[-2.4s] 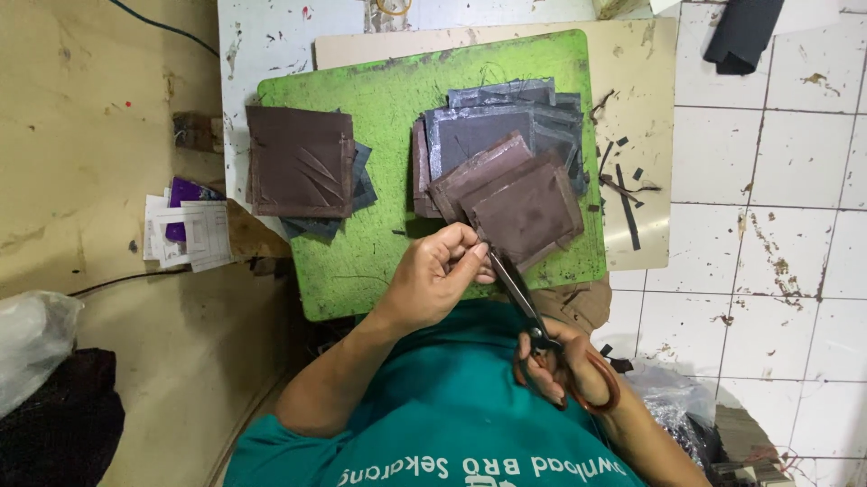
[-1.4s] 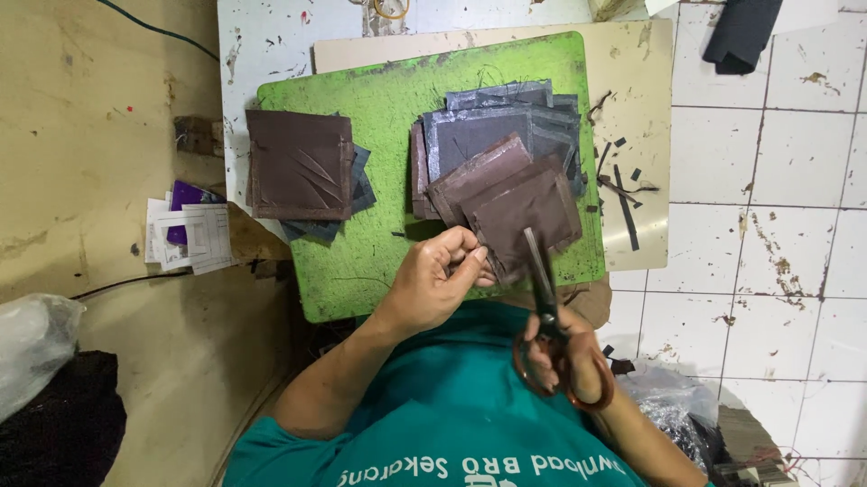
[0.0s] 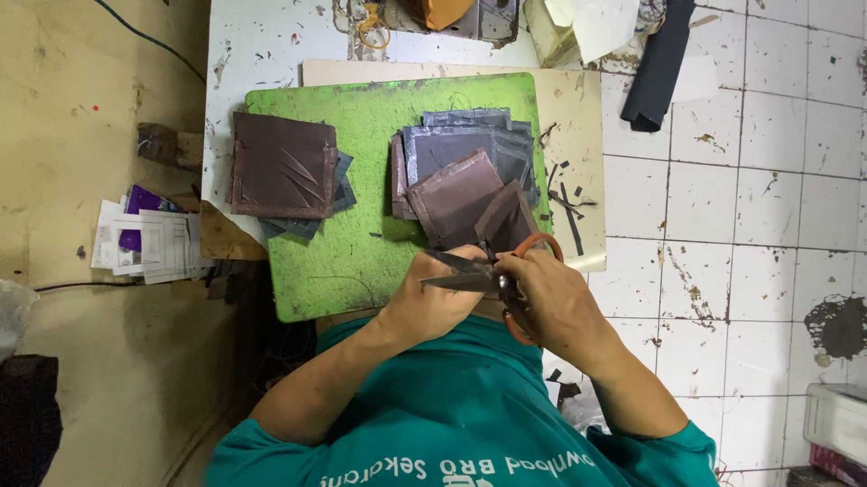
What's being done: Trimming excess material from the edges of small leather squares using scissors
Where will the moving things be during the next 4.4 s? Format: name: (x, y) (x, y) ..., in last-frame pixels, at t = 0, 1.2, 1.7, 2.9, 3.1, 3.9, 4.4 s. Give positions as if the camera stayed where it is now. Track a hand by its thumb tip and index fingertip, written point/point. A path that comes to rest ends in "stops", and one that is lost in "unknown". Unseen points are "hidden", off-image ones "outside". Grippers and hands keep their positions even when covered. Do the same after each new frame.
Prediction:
large scissors with orange-brown handles: (501, 281) (506, 278) (540, 257) (530, 252) (518, 254) (496, 323) (499, 313)
left hand: (482, 271)/(493, 269) (496, 263)/(484, 286) (490, 262)/(496, 261) (484, 256)/(491, 258) (487, 254)/(492, 254) (469, 227)/(473, 229) (471, 225)/(472, 227)
right hand: (508, 302)/(495, 259) (516, 302)/(499, 262) (512, 257)/(528, 246) (495, 256)/(520, 239) (499, 248)/(516, 239) (539, 324)/(471, 342) (539, 316)/(478, 334)

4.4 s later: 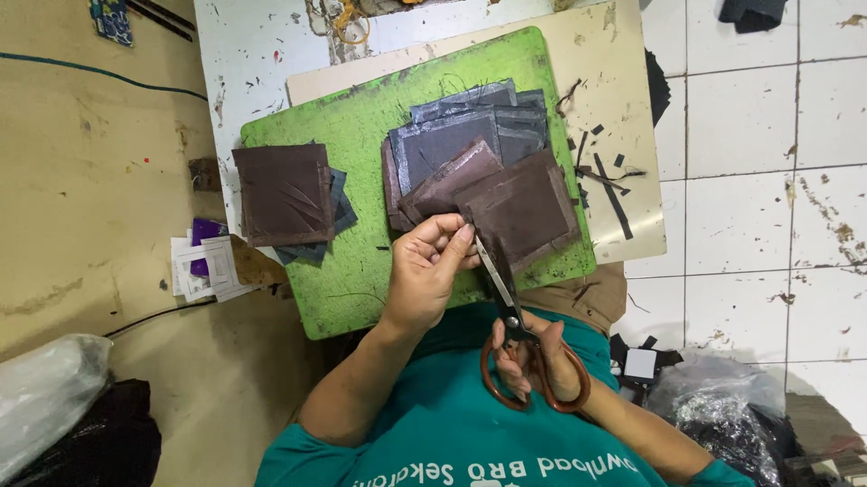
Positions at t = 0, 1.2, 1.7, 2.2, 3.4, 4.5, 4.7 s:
brown leather square: (520, 211) (519, 211) (523, 211) (523, 216) (527, 226) (526, 233) (528, 236)
right hand: (556, 327)/(494, 346) (556, 320)/(489, 333) (554, 318)/(493, 334) (557, 315)/(489, 329) (550, 312)/(488, 330) (542, 312)/(476, 327) (533, 309)/(479, 332)

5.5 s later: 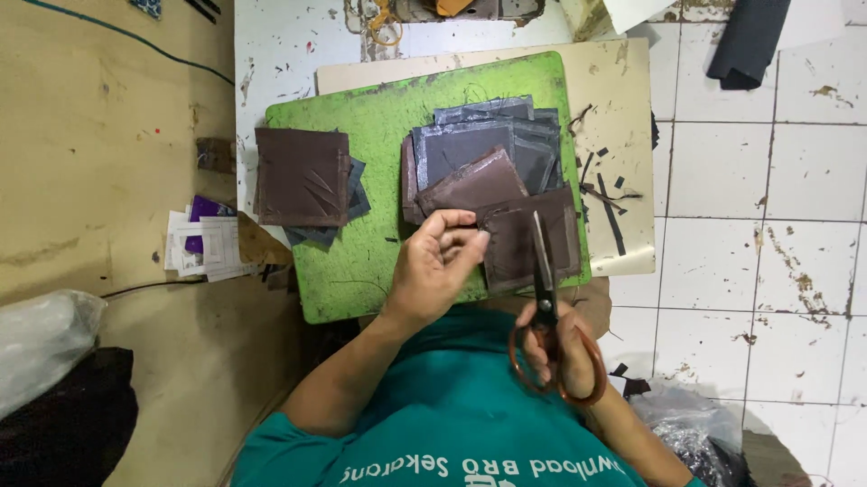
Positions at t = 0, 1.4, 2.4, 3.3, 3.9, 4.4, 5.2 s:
large scissors with orange-brown handles: (546, 311) (557, 306) (504, 283) (492, 272) (532, 195) (540, 167) (554, 178)
brown leather square: (528, 239) (514, 213) (500, 197) (500, 197) (490, 222) (499, 224) (494, 217)
left hand: (486, 237)/(480, 221) (469, 211)/(473, 212) (437, 188)/(446, 192) (445, 190)/(455, 188) (468, 213)/(475, 189) (465, 194)/(479, 191) (462, 194)/(470, 186)
right hand: (572, 310)/(517, 314) (575, 308)/(527, 315) (520, 283)/(479, 301) (524, 271)/(465, 297) (487, 199)/(497, 167) (500, 182)/(512, 162) (504, 187)/(516, 158)

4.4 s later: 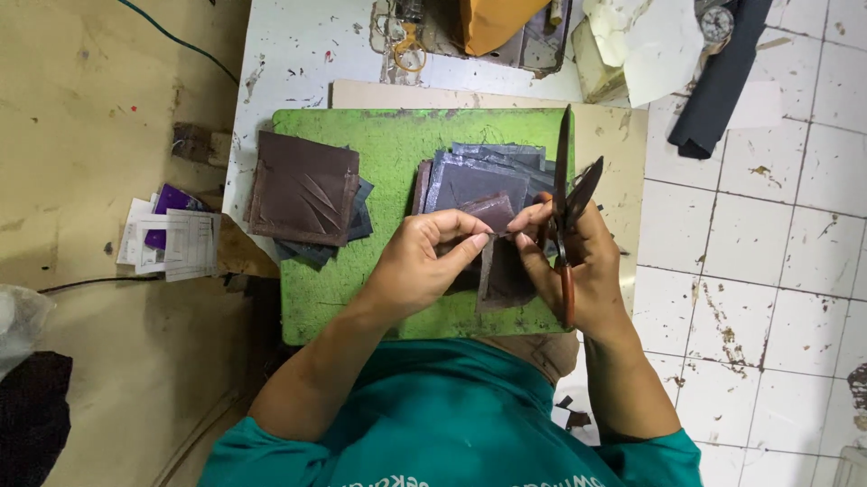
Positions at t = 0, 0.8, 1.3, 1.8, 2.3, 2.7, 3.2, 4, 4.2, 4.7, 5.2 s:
large scissors with orange-brown handles: (562, 227) (575, 241) (564, 273) (591, 293) (599, 282) (633, 267) (644, 269) (599, 233) (525, 290) (505, 300) (541, 292)
brown leather square: (505, 271) (501, 263) (317, 200) (322, 191) stops
brown leather square: (488, 214) (488, 214) (488, 214) (488, 214) (495, 262) (527, 280) (540, 283) (508, 237) stops
left hand: (483, 241)/(496, 240) (481, 241)/(489, 234) (250, 174)/(263, 177) (433, 251)/(412, 199) (475, 268)/(464, 261) (479, 258)/(500, 242) (497, 257)/(497, 258) (478, 283)/(481, 270) (471, 284)/(475, 274) (474, 291)/(483, 282) (482, 289)/(489, 288)
right hand: (519, 235)/(536, 219) (523, 241)/(541, 217) (522, 289)/(539, 271) (545, 302)/(567, 283) (547, 292)/(574, 272) (573, 272)/(598, 260) (580, 273)/(610, 263) (555, 222)/(595, 215) (489, 292)/(515, 276) (486, 294)/(498, 284) (507, 289)/(522, 279)

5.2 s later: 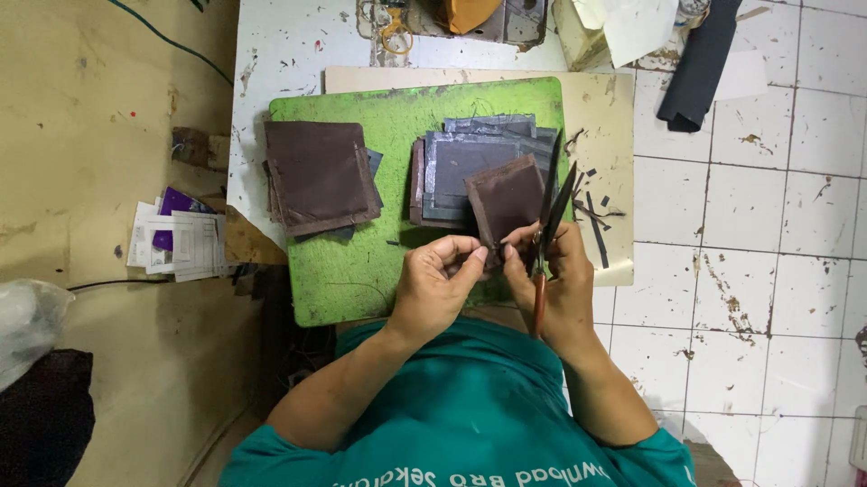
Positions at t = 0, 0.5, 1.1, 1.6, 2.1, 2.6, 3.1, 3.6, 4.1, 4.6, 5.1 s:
large scissors with orange-brown handles: (542, 246) (550, 273) (507, 324) (504, 311) (507, 305) (553, 295) (601, 283) (644, 217) (642, 212) (605, 201) (567, 216)
brown leather square: (507, 200) (498, 200) (506, 201) (509, 198) (517, 196) (511, 197) (511, 197) (523, 201) (503, 203) (516, 211) (489, 225)
left hand: (484, 252)/(491, 252) (473, 234)/(477, 239) (470, 241)/(477, 244) (476, 241)/(483, 248) (481, 240)/(473, 236) (472, 274)/(475, 281) (548, 284)/(551, 294) (513, 220)/(518, 141) (499, 187)/(481, 163) (485, 226)/(477, 205) (451, 233)/(450, 217)
right hand: (509, 247)/(522, 236) (518, 283)/(514, 286) (538, 318)/(487, 348) (534, 308)/(480, 329) (529, 309)/(484, 328) (528, 318)/(524, 308) (553, 286)/(575, 275) (612, 220)/(627, 214) (607, 224)/(627, 204) (554, 216)/(575, 204) (535, 203)/(559, 192)

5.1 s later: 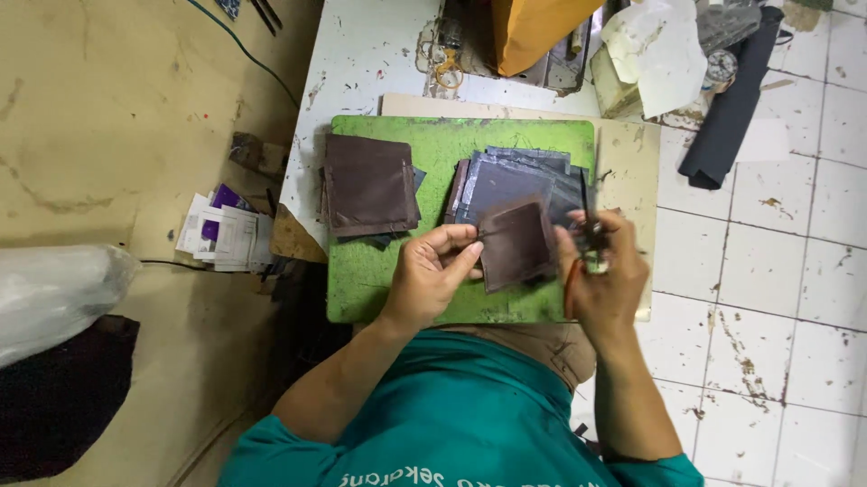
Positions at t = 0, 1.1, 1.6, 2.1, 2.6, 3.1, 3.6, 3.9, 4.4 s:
large scissors with orange-brown handles: (591, 241) (525, 264) (529, 257) (558, 245) (560, 254) (641, 326) (554, 351) (554, 350) (572, 379)
brown leather square: (516, 243) (517, 233) (513, 238) (517, 238) (524, 241) (526, 247) (519, 222) (521, 220) (542, 252)
left hand: (480, 247)/(480, 232) (491, 260)/(497, 252) (492, 248)/(503, 249) (492, 252)/(501, 253) (503, 259)/(505, 253) (493, 283)/(488, 278) (497, 289)/(498, 266) (499, 272)/(507, 266) (537, 299)/(543, 295)
right hand: (562, 226)/(586, 218) (500, 255)/(513, 250) (510, 255)/(514, 248) (517, 247)/(533, 235) (523, 255)/(537, 248) (590, 321)/(606, 314) (579, 352)/(527, 356) (579, 352)/(528, 359) (604, 382)/(547, 393)

